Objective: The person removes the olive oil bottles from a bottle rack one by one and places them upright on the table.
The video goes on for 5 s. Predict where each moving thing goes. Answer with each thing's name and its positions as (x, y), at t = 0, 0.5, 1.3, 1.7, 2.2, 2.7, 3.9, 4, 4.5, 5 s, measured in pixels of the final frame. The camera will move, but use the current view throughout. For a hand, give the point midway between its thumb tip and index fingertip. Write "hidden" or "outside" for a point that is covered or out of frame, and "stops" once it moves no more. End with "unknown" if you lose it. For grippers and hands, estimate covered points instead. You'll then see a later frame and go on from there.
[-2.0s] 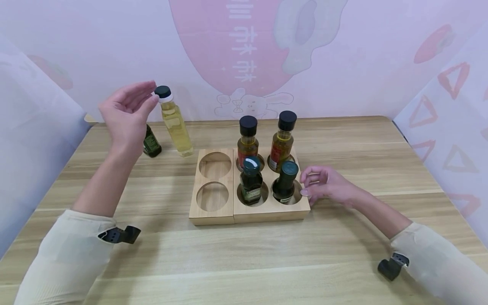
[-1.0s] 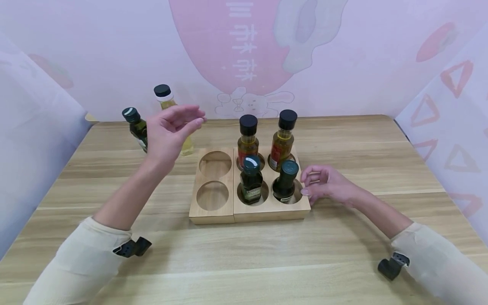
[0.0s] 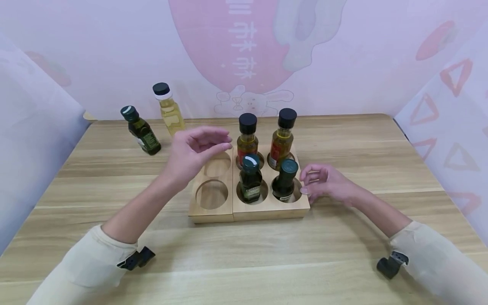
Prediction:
small dark green olive oil bottle: (250, 180) (250, 180) (250, 180) (251, 179) (250, 180) (248, 177) (245, 171) (245, 170) (239, 165) (232, 161)
left hand: (221, 142) (235, 158) (246, 164) (246, 164) (244, 163) (240, 160) (234, 149) (234, 148) (228, 144) (221, 140)

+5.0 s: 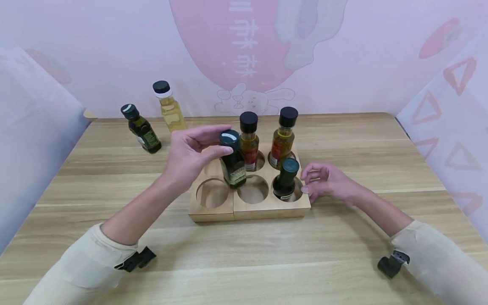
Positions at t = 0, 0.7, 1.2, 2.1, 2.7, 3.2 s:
small dark green olive oil bottle: (233, 160) (223, 152) (220, 149) (217, 137) (215, 129) (213, 123)
left hand: (221, 139) (211, 131) (208, 126) (205, 115) (201, 107) (199, 102)

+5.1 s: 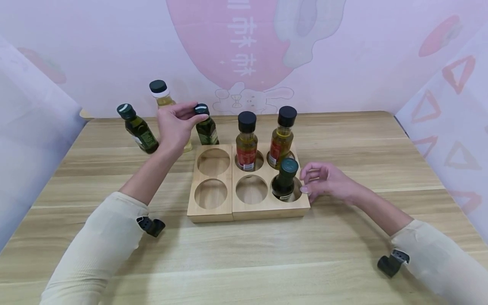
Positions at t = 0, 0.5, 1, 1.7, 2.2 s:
left hand: (196, 109) (197, 109) (196, 109) (194, 103) (207, 109)

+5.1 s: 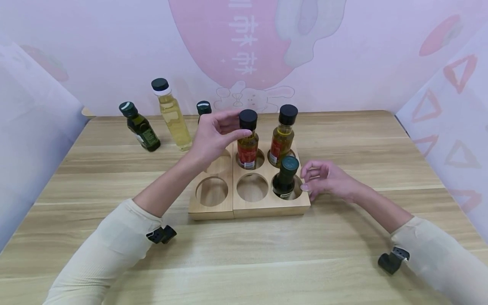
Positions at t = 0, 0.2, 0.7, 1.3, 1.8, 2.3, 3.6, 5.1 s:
red-labeled olive oil bottle with black cap: (247, 141) (247, 140) (247, 141) (247, 139) (246, 136) (245, 133) (248, 123) (245, 110)
left hand: (240, 123) (241, 123) (241, 121) (240, 119) (239, 115) (238, 110) (239, 98) (237, 86)

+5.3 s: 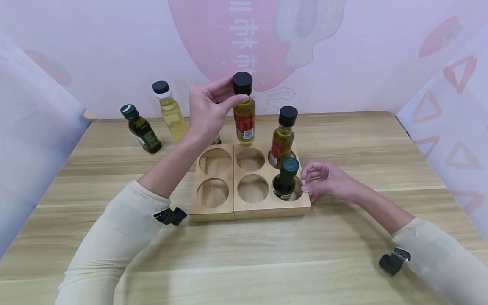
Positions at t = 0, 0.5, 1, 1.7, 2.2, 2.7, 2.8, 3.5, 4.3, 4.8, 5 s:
left hand: (237, 87) (235, 86) (239, 91) (242, 96) (239, 98) (238, 99) (238, 99) (236, 97) (223, 109) (216, 137) (212, 146)

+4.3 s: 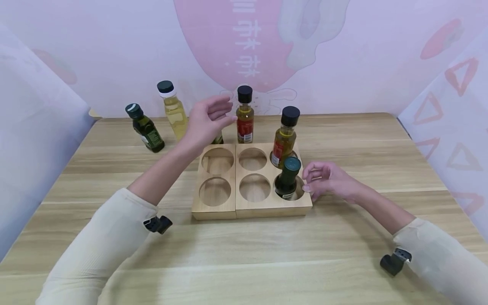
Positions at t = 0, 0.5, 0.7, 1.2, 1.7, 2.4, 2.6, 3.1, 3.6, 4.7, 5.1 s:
left hand: (226, 109) (219, 136) (215, 145) (206, 156) stops
right hand: (294, 185) (294, 185) (294, 185) (294, 185) (294, 185) (295, 185) (295, 184) (294, 185) (296, 184) (288, 170) (283, 171)

